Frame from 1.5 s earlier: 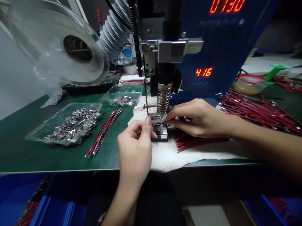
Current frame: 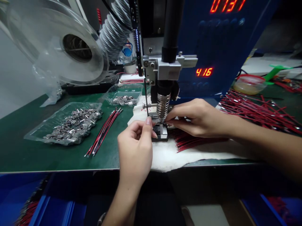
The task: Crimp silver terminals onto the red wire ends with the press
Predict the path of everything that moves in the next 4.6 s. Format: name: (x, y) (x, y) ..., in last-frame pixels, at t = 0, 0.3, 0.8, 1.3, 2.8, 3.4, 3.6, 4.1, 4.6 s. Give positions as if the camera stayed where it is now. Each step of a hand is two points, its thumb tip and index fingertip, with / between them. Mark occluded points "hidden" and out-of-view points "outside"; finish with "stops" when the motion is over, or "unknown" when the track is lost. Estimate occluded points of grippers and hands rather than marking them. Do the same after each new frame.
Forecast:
red and black wire with silver terminal: hidden hidden hidden (168, 123) (168, 123) (179, 130) (140, 143) (111, 134) (111, 135)
left hand: (151, 119)/(155, 135) (152, 119)/(154, 134) (152, 119)/(155, 135) (152, 119)/(153, 135) (143, 118)/(150, 128) (185, 141)/(192, 150) (142, 133)/(142, 143) (111, 123)/(105, 130) (108, 123)/(102, 128)
right hand: (171, 125)/(169, 126) (172, 124)/(169, 126) (172, 124)/(169, 126) (174, 123)/(170, 126) (172, 125)/(170, 126) (179, 133)/(180, 132) (179, 125)/(178, 124) (181, 123)/(192, 131) (179, 127)/(198, 135)

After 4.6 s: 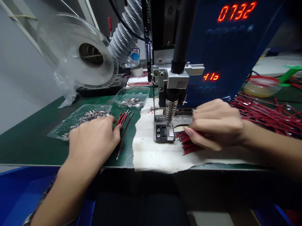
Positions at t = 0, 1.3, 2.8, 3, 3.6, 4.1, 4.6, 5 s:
red and black wire with silver terminal: hidden hidden (190, 172) (203, 177) (212, 195) stops
left hand: (119, 124)/(113, 128) (119, 124)/(116, 131) (179, 180)/(175, 183) (154, 156)/(143, 174) (153, 154)/(137, 173) (153, 153)/(137, 173) (152, 152)/(138, 172) (154, 151)/(138, 170)
right hand: (186, 130)/(205, 138) (184, 133)/(204, 140) (197, 172)/(188, 172) (205, 183)/(198, 180) (220, 208)/(217, 212) (221, 211)/(218, 213) stops

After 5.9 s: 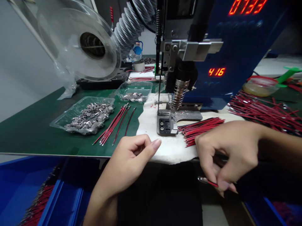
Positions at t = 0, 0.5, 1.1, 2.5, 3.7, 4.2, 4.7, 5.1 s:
red and black wire with silver terminal: (216, 185) (217, 185) (192, 157) (182, 149) (181, 150) (189, 160) stops
left hand: (159, 141)/(144, 159) (160, 140)/(144, 158) (173, 128)/(167, 152) (191, 148)/(193, 163) (190, 150)/(191, 165) (176, 143)/(174, 151) (118, 120)/(112, 127) (119, 118)/(112, 126)
right hand: (225, 196)/(224, 199) (239, 206)/(224, 199) (191, 145)/(192, 151) (180, 136)/(183, 143) (182, 138)/(183, 143) (183, 137)/(187, 144) (183, 137)/(190, 144) (184, 139)/(190, 146)

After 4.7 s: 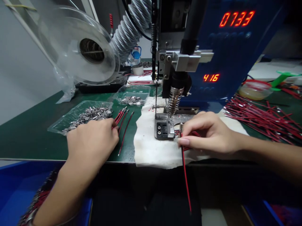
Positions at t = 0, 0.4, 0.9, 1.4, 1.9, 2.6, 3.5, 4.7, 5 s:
red and black wire with silver terminal: (184, 168) (185, 168) (184, 167) (182, 155) (186, 154) (183, 154) (187, 160) (187, 152) (188, 154)
red and black wire with silver terminal: hidden hidden hidden (156, 149) (171, 158) (139, 139) hidden hidden hidden
left hand: (116, 124)/(110, 131) (117, 123)/(110, 130) (115, 126)/(106, 134) (157, 154)/(155, 159) (172, 168)/(172, 172) (140, 145)/(137, 151) (115, 130)/(108, 141) (179, 162)/(178, 172) (178, 161)/(175, 170)
right hand: (179, 142)/(185, 149) (179, 145)/(185, 151) (179, 146)/(184, 151) (180, 144)/(182, 147) (180, 141)/(178, 144) (180, 142)/(177, 147) (179, 143)/(180, 149) stops

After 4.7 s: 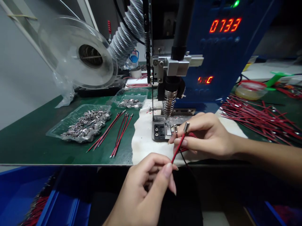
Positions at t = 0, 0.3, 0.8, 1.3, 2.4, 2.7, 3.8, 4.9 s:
red and black wire with silver terminal: (182, 154) (183, 155) (185, 161) (186, 164) (182, 153) (183, 151) (180, 148) (185, 156)
red and black wire with silver terminal: (173, 161) (169, 164) (166, 161) (166, 163) hidden hidden hidden hidden
left hand: (175, 163)/(175, 174) (174, 163)/(171, 171) (171, 163)/(166, 169) (171, 165)/(165, 172) (107, 130)/(104, 141) (113, 132)/(106, 140) (125, 132)/(121, 132) (168, 165)/(174, 168)
right hand: (177, 144)/(176, 150) (177, 145)/(175, 150) (175, 146)/(174, 150) (175, 148)/(173, 149) (172, 146)/(174, 147) (172, 145)/(176, 148) (173, 143)/(175, 148) (174, 151)/(172, 153)

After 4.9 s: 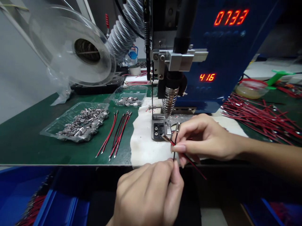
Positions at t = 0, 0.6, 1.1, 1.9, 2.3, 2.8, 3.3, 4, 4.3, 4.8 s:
red and black wire with silver terminal: (186, 157) (184, 156) (196, 161) (178, 156) (175, 157) hidden hidden hidden hidden hidden
red and black wire with silver terminal: (174, 158) (175, 159) (170, 154) (172, 155) (170, 158) (111, 120) hidden hidden hidden hidden
bunch of red and black wires with terminals: (116, 134) (116, 134) (116, 134) (116, 134) (116, 134) (116, 134) (118, 125) (105, 132) stops
left hand: (168, 166)/(174, 169) (173, 169)/(180, 167) (175, 157)/(175, 164) (179, 160)/(179, 162) (174, 162)/(176, 166) (112, 120)/(108, 125) (119, 131)/(107, 138) (96, 123)/(91, 120) (97, 122)/(93, 124) (97, 116)/(94, 115)
right hand: (175, 152)/(173, 153) (178, 158)/(176, 158) (177, 150)/(180, 148) (175, 148)/(181, 147) (174, 153)/(178, 153) (174, 160)/(176, 160) (184, 161)/(191, 163) (189, 128)/(181, 132) (187, 129)/(183, 132) (190, 120)/(184, 123)

